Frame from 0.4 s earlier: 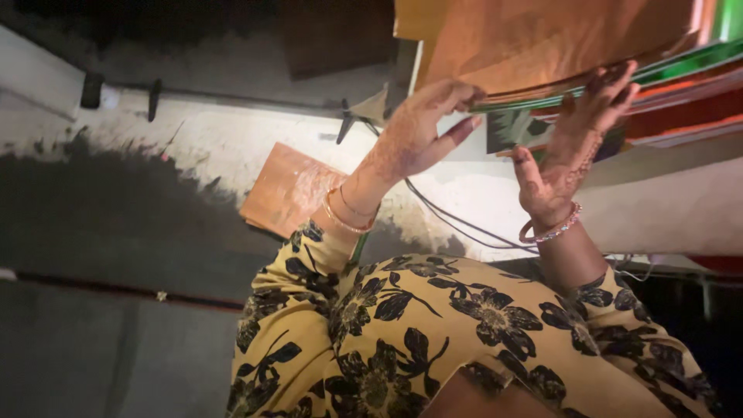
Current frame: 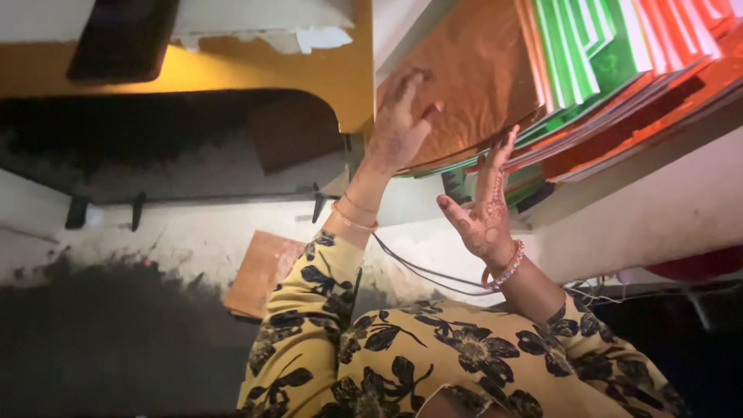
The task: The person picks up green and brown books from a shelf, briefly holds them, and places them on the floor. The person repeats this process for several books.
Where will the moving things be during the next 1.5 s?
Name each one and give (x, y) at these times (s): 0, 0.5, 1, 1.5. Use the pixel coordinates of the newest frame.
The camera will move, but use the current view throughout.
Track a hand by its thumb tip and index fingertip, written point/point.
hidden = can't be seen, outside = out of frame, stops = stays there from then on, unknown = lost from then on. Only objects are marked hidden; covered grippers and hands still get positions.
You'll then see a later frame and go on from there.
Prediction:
brown-covered book: (470, 75) (469, 69) (467, 92) (458, 97)
left hand: (436, 106)/(425, 76) (454, 41)/(421, 13) (439, 126)/(437, 97) (430, 48)/(412, 31)
right hand: (438, 200)/(508, 137) (450, 169)/(521, 105) (441, 194)/(498, 129) (436, 195)/(492, 129)

